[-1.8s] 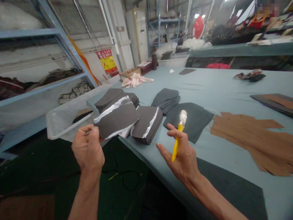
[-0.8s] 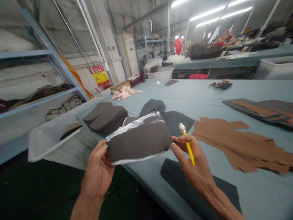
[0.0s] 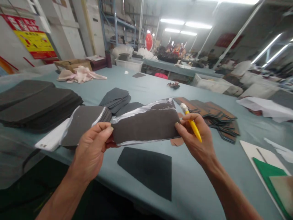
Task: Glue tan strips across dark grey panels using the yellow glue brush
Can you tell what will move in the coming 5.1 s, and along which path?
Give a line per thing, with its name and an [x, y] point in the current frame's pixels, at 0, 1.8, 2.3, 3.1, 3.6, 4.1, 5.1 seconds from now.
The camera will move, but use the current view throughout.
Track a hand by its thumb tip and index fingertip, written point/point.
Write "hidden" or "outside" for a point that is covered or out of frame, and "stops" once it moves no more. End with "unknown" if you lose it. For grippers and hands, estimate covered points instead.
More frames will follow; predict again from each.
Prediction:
yellow glue brush: [192, 123] [244, 169] outside hidden hidden [150, 119] [103, 110]
dark grey panel with glued edges: [145, 124] [256, 192] [250, 185] [252, 185] hidden hidden hidden
left hand: [117, 130]/[111, 132] outside [225, 210]/[232, 205] outside/[228, 213] unknown
right hand: [175, 125]/[183, 122] [232, 170]/[232, 164] outside unknown

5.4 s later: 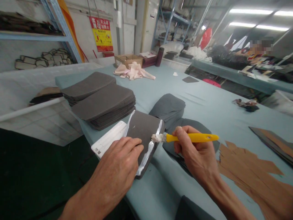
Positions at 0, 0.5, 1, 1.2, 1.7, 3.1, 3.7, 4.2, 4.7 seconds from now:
yellow glue brush: [185, 138] [185, 128] [207, 126] [249, 147] hidden hidden hidden hidden hidden
left hand: [135, 154]/[145, 150] [135, 154]/[145, 150] [136, 155]/[146, 151] [138, 154]/[146, 150] [170, 179]/[171, 165] unknown
right hand: [174, 125]/[174, 140] [176, 118]/[175, 131] [198, 114]/[194, 126] [236, 129]/[225, 139] outside unknown

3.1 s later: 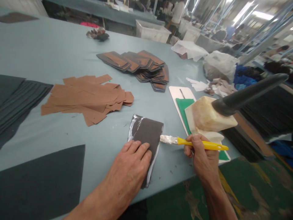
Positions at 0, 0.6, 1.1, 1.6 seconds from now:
yellow glue brush: [193, 144] [191, 135] [198, 127] [203, 146]
dark grey panel with glued edges: [145, 142] [145, 143] [146, 143] [142, 153]
left hand: [146, 159]/[150, 154] [146, 159]/[150, 154] [147, 159]/[150, 155] [142, 205]/[150, 165]
right hand: [193, 133]/[186, 140] [188, 126]/[183, 134] [198, 117]/[190, 124] [208, 136]/[197, 140]

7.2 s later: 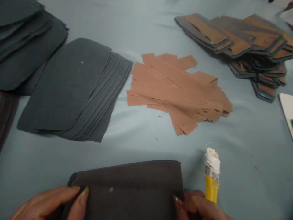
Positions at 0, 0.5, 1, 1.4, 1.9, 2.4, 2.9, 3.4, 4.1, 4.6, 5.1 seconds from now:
yellow glue brush: hidden hidden [214, 201] [196, 198] [196, 201] [193, 197] [161, 196] [184, 201] [182, 198] [136, 187] [157, 189]
dark grey panel with glued edges: hidden hidden [131, 203] [128, 218] outside [138, 204] [134, 198] [135, 203] [139, 203] [125, 208] [127, 203]

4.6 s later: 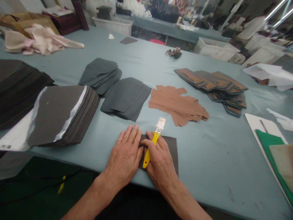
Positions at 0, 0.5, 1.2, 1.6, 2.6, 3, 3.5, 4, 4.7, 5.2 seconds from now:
yellow glue brush: [154, 142] [165, 145] [167, 145] [169, 145] [161, 133] [162, 135] [166, 135] [163, 140] [162, 141] [154, 143]
left hand: [142, 146]/[141, 132] [141, 146]/[142, 130] [161, 178]/[160, 158] [164, 180]/[160, 160] [160, 174]/[156, 158] [159, 173]/[156, 157] [159, 173]/[156, 157] [160, 173]/[156, 157] [160, 173]/[157, 156] [160, 171]/[157, 153]
right hand: [151, 150]/[142, 145] [152, 154]/[153, 145] unknown

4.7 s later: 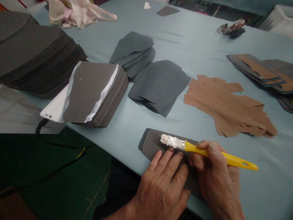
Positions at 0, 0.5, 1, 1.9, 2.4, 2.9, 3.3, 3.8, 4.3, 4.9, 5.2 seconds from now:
yellow glue brush: [207, 153] [199, 154] [194, 153] [192, 156] [192, 155] [191, 154] [191, 154] [191, 155] [192, 158] [206, 162] [198, 158]
right hand: [209, 141]/[198, 148] [197, 140]/[188, 149] [186, 139]/[179, 149] [184, 143]/[177, 151] [183, 142]/[177, 150] [184, 142]/[177, 151] [183, 142]/[176, 150] [182, 142]/[176, 150] [178, 146]/[174, 154] [194, 146]/[186, 155] [187, 144]/[180, 152]

